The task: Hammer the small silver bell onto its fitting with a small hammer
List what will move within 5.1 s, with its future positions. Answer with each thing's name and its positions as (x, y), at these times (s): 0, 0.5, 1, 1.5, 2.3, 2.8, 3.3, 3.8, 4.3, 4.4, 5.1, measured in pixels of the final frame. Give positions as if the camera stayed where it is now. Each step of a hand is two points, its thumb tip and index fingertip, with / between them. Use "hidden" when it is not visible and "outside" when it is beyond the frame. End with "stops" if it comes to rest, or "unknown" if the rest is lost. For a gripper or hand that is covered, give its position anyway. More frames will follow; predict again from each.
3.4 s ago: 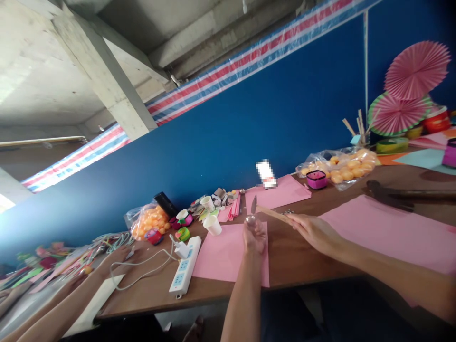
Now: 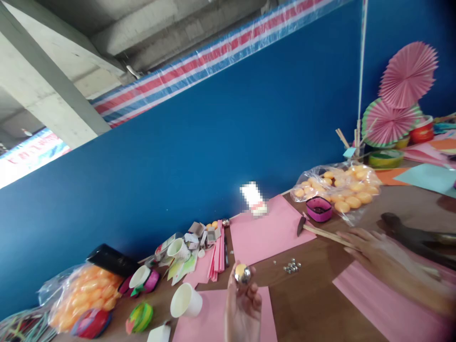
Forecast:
small yellow ball with silver studs: (242, 274) (267, 253) (269, 250) (275, 254) (276, 257) (276, 257) (276, 257) (278, 258) (279, 258) (279, 258) (279, 254)
left hand: (238, 277)/(237, 263) (261, 255)/(262, 246) (262, 251)/(262, 242) (268, 255)/(267, 246) (269, 256)/(270, 249) unknown

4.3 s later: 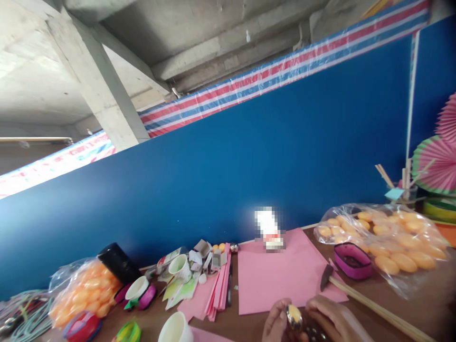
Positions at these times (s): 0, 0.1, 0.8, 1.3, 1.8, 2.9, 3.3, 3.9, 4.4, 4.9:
right hand: (310, 309)/(312, 321) (310, 309)/(311, 320) (313, 312)/(308, 318) (311, 311)/(307, 313) (312, 310)/(312, 314) (312, 320)/(314, 324) (312, 319)/(313, 323) (310, 321)/(312, 327) (310, 321)/(312, 328) (311, 321)/(314, 330)

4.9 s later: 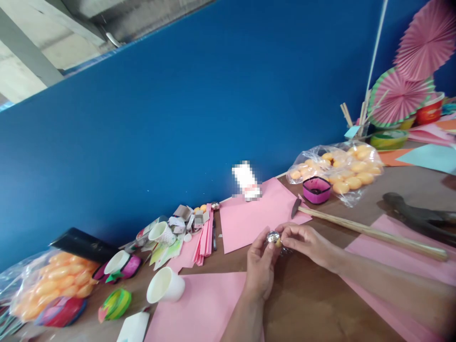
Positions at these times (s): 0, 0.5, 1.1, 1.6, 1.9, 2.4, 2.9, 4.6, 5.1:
small wooden-handled hammer: (348, 224) (348, 224) (348, 224) (348, 224) (348, 224) (348, 224) (348, 224) (342, 217) (322, 228)
right hand: (283, 239)/(286, 245) (283, 240)/(286, 246) (283, 242)/(285, 247) (283, 242)/(279, 234) (282, 241)/(275, 233) (280, 238)/(276, 233) (282, 242)/(276, 235) (304, 210)/(297, 210) unknown

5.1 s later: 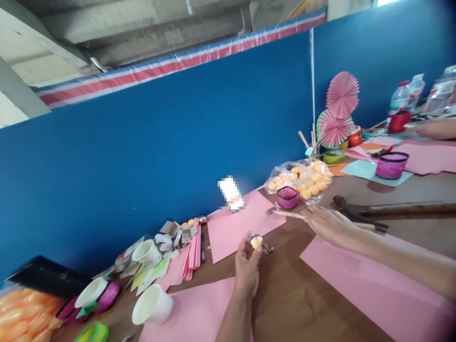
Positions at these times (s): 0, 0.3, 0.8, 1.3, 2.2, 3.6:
small wooden-handled hammer: (292, 227) (286, 232) (289, 235) (290, 238) (287, 233) (285, 241)
left hand: (259, 246)/(252, 233) (259, 246)/(253, 235) (260, 246)/(253, 233) (260, 246)/(252, 233) (260, 246)/(250, 234) (246, 242)/(251, 235)

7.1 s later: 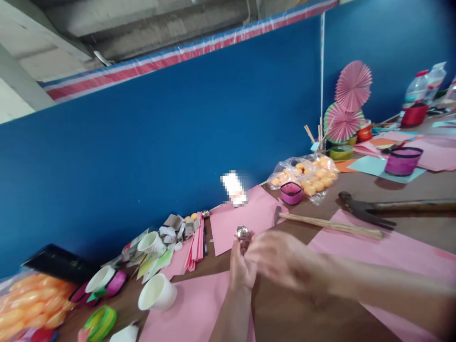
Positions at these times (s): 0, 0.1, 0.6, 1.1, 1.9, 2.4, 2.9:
small yellow ball with silver studs: (242, 233) (243, 233) (244, 233) (247, 233) (254, 235) stops
left hand: (240, 236)/(248, 233) (238, 236)/(244, 231) (239, 235)/(243, 231) (245, 236)/(241, 227) (255, 238)/(248, 227) stops
right hand: (263, 267)/(252, 257) (266, 236)/(260, 234) (264, 246)/(264, 245) (267, 231)/(264, 234) (265, 226)/(266, 230) (265, 228)/(263, 229) (264, 231)/(265, 234)

